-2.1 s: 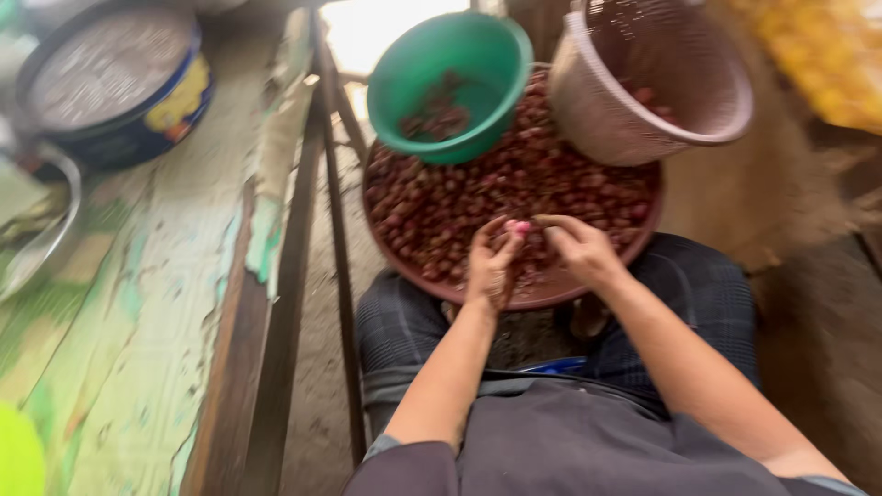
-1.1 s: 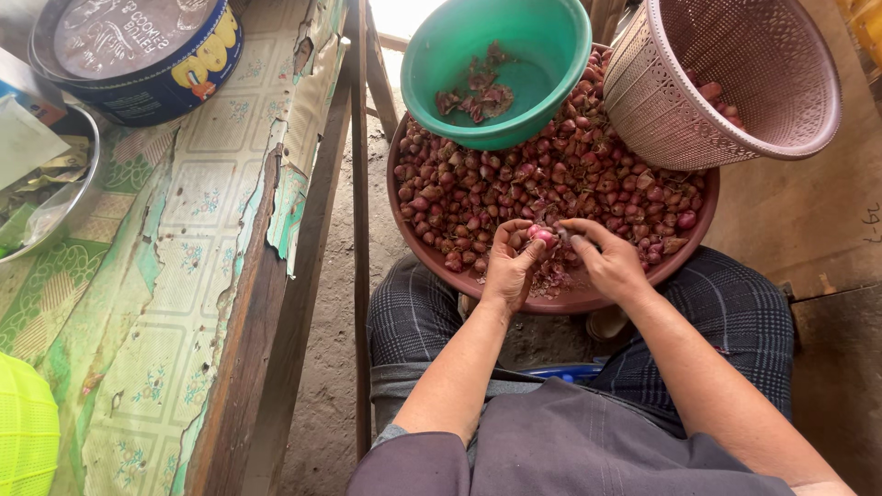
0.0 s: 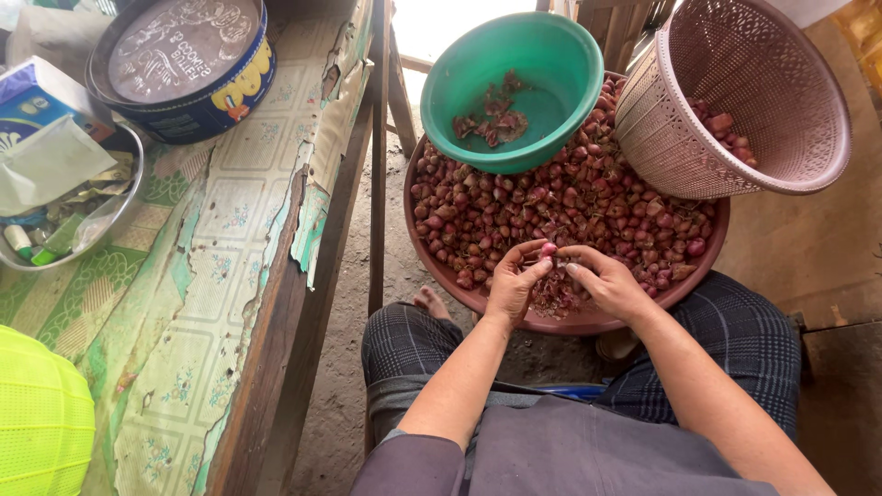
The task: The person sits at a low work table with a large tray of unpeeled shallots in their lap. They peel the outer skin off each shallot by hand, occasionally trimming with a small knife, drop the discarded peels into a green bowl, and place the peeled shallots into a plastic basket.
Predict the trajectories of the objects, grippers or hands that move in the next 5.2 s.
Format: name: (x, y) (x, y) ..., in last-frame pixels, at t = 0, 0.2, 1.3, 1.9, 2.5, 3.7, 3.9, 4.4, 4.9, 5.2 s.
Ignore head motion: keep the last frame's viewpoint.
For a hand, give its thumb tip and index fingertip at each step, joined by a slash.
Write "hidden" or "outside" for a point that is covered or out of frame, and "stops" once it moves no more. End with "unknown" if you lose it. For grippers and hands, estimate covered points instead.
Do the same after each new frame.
round butter cookie tin lid: (179, 44) (179, 44) (179, 44) (179, 44) (179, 44) (179, 44) (175, 159) (429, 280) (483, 320) (485, 333)
blue cookie tin: (190, 77) (190, 77) (190, 77) (190, 77) (190, 77) (190, 77) (190, 77) (190, 77) (141, 185) (140, 169)
small knife with teal handle: (565, 265) (562, 269) (583, 292) (808, 229) (543, 254) (297, 223) (258, 211) (512, 349) (580, 354) hidden
small pink shallot: (547, 251) (545, 259) (543, 301) (730, 207) hidden hidden hidden hidden hidden hidden
left hand: (547, 263)/(543, 241) (548, 265)/(543, 246) (553, 313)/(540, 287) (592, 299)/(586, 268) (508, 281)/(508, 270) (360, 274)/(338, 255) (328, 281)/(308, 267) (265, 268)/(262, 262) (233, 205)/(194, 184) (227, 204)/(182, 169)
right hand: (569, 267)/(558, 252) (568, 270)/(556, 256) (565, 287)/(558, 270) (755, 218)/(766, 219) (545, 260)/(519, 225) (305, 226)/(254, 193) (259, 212)/(232, 195) (515, 345)/(497, 335) (567, 360)/(558, 334) (540, 304)/(522, 268)

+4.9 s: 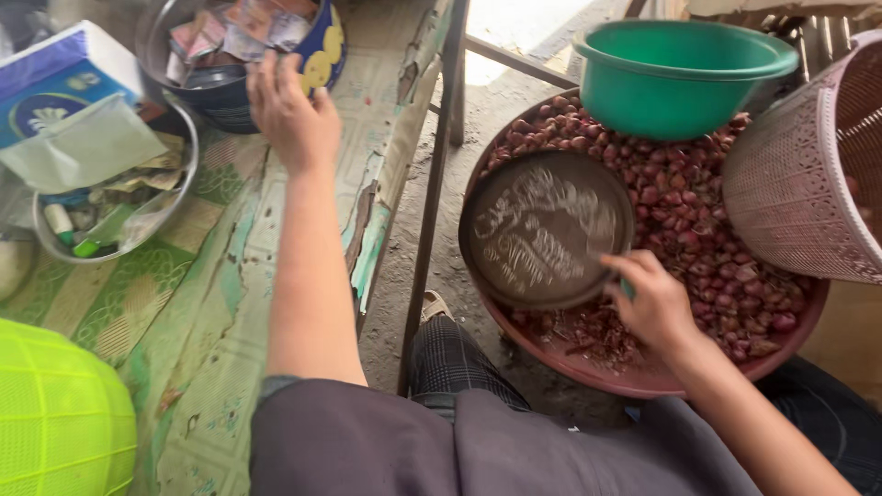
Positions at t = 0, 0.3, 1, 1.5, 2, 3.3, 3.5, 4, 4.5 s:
green plastic bowl: (682, 76) (682, 76) (637, 46) (654, 108) (640, 122) (637, 110) (641, 110) (653, 116) (648, 98)
round butter cookie tin lid: (546, 229) (554, 232) (569, 219) stops
blue cookie tin: (245, 50) (246, 29) (269, 34) (283, 106) (291, 120) (288, 39) stops
black smartphone: hidden hidden hidden hidden hidden (258, 91) (233, 55) (259, 80) (262, 65)
small knife with teal handle: (622, 282) hidden hidden hidden (678, 210) (673, 208) (681, 209) (699, 219) (690, 200)
left hand: (322, 89)/(294, 58) (312, 89)/(281, 43) (294, 122)/(282, 105) (260, 124)/(262, 161) (239, 134)/(219, 130) (184, 36)/(188, 48) outside (176, 16)/(170, 24) (232, 58)/(195, 24)
right hand: (608, 287)/(603, 262) (593, 230)/(584, 192) (644, 130)/(634, 123) (658, 222)/(647, 174) (669, 219)/(652, 171) (659, 218)/(645, 172) (666, 221)/(650, 174) (685, 231)/(670, 180) (672, 210)/(664, 158)

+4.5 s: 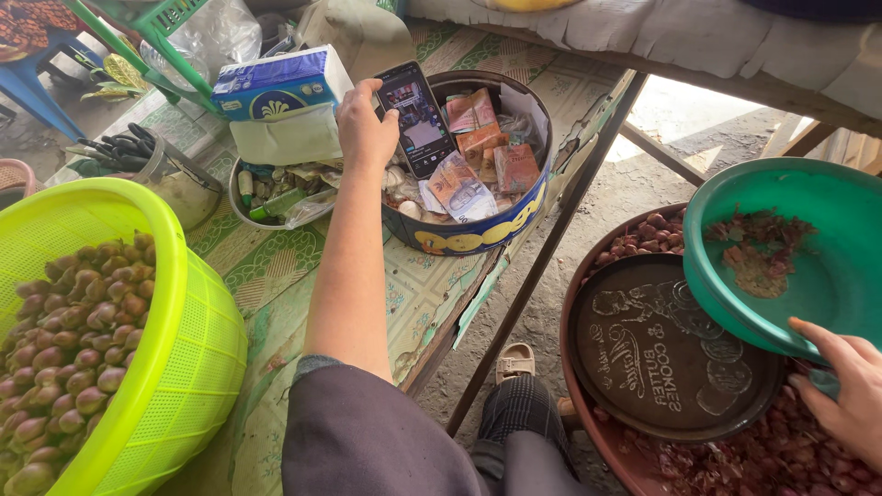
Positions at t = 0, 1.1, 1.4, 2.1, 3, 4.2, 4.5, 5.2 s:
green plastic bowl: (795, 256) (814, 239) (816, 228) (805, 231) (772, 225) (758, 242) (765, 241) (802, 200)
round butter cookie tin lid: (673, 346) (663, 311) (663, 295) (659, 293) (643, 281) (643, 281) (643, 281) (668, 274)
black smartphone: (416, 118) (426, 87) stops
small knife with teal handle: (819, 378) (807, 330) (815, 318) (795, 316) (731, 312) (714, 343) (737, 333) (802, 305)
left hand: (395, 108)/(378, 77) (646, 398)/(658, 391) (648, 380)/(664, 367) (638, 375)/(649, 372) (590, 193)/(598, 190) (455, 110)/(447, 108) (552, 138)/(558, 136) (585, 219)/(581, 221)
right hand: (791, 379)/(796, 319) (797, 323)/(814, 312) (805, 311)/(825, 298) (783, 309)/(800, 298) (724, 316)/(733, 278) (708, 346)/(705, 303) (731, 347)/(735, 304) (807, 293)/(806, 286)

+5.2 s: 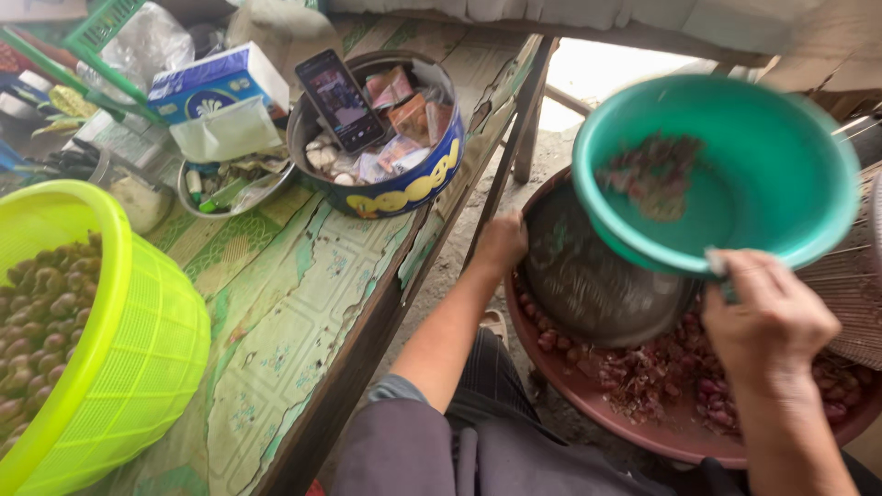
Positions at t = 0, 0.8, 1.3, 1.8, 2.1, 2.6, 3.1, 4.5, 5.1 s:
green plastic bowl: (714, 175) (723, 151) (659, 180) (664, 175) (671, 167) stops
round butter cookie tin lid: (604, 262) (375, 101) (396, 95) stops
small knife with teal handle: (722, 280) (766, 251) (676, 251) (688, 324) (667, 355) (722, 326) (721, 328) (698, 358) (736, 349)
small red shallot: hidden hidden hidden hidden hidden (699, 317) (680, 325) (669, 329) (647, 323)
left hand: (524, 215)/(522, 217) (291, 136)/(286, 143) (563, 235)/(574, 186) (602, 259)/(619, 232) (641, 267)/(659, 236) (675, 333)/(676, 322) (673, 325)/(675, 320) (662, 326)/(664, 318) (645, 318)/(648, 311)
right hand: (726, 267)/(723, 261) (762, 242)/(755, 231) (687, 266)/(686, 241) (697, 338)/(700, 315) (670, 360)/(672, 336) (698, 322)/(696, 322) (695, 325)/(695, 316) (695, 345)/(683, 324) (708, 341)/(714, 322)

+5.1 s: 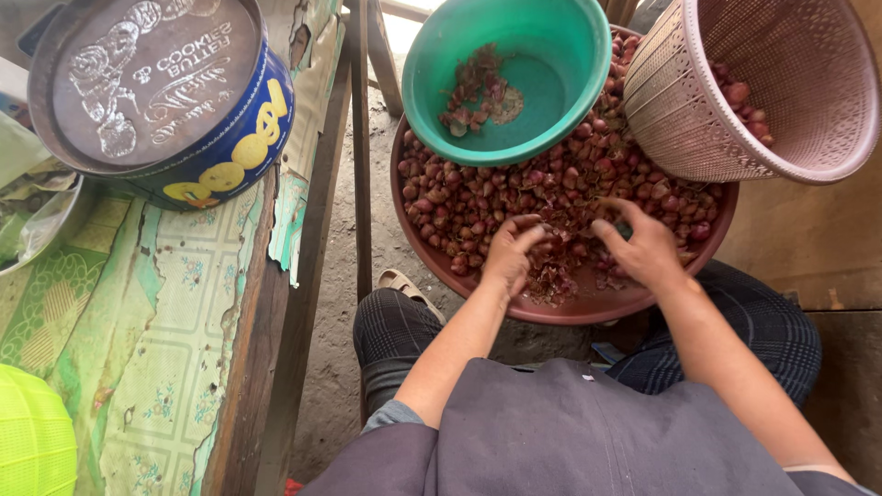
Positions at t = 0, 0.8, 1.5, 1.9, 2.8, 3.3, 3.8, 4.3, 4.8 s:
small knife with teal handle: (620, 229) (602, 235) (574, 239) (599, 251) (628, 230) (560, 268) (633, 187) (594, 229) (614, 207)
small red shallot: (543, 233) (567, 234) (562, 246) (574, 237) hidden hidden hidden hidden hidden
handful of shallot peels: hidden hidden hidden hidden (560, 279) (551, 263) (599, 211) (495, 114) hidden
left hand: (539, 229)/(540, 220) (566, 240)/(561, 226) (571, 248)/(561, 237) (584, 242)/(577, 218) (538, 272)/(547, 252) (529, 263)/(533, 245) (535, 266)/(533, 256) (514, 271)/(518, 260) (468, 159)/(448, 160)
right hand: (596, 231)/(598, 210) (584, 227)/(579, 220) (574, 241)/(571, 230) (594, 232)/(581, 220) (617, 229)/(610, 208) (551, 281)/(558, 256) (601, 191)/(600, 190) (581, 231)/(583, 218) (594, 214)/(594, 204)

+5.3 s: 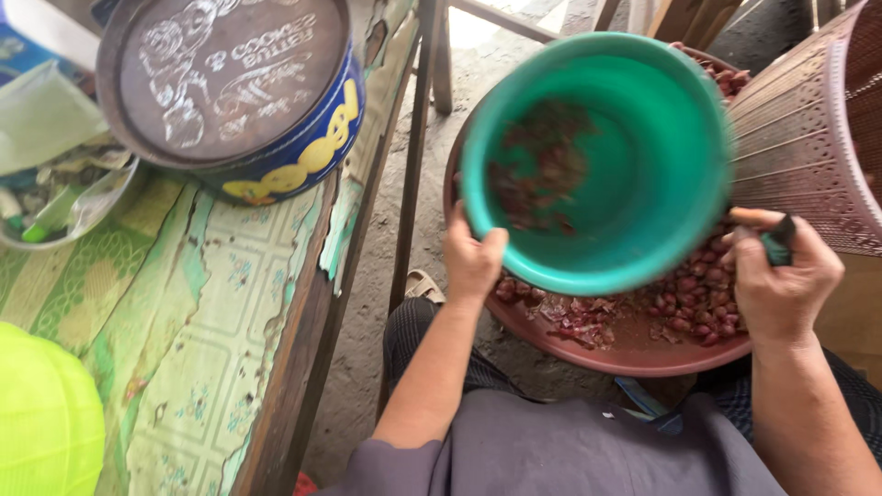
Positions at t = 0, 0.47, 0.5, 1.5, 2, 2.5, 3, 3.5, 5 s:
green plastic bowl: (595, 163) (615, 209) (617, 210) (657, 225) (658, 231) (657, 237) (654, 238) (658, 240) (647, 234)
small knife with teal handle: (779, 240) (685, 241) (678, 239) (657, 207) (649, 194) (668, 207) (658, 202) (652, 201) (628, 290)
left hand: (493, 227)/(483, 194) (514, 248)/(504, 207) (515, 249)/(505, 208) (541, 259)/(532, 215) (545, 258)/(536, 217) (546, 260)/(539, 219) (548, 261)/(539, 219) (549, 261)/(541, 221) (541, 256)/(530, 217)
right hand: (743, 225)/(736, 215) (671, 238)/(662, 225) (665, 241)/(654, 227) (597, 277)/(588, 261) (630, 201)/(646, 190) (644, 200)/(638, 201) (622, 220)/(620, 203) (615, 221)/(623, 198) (635, 306)/(620, 287)

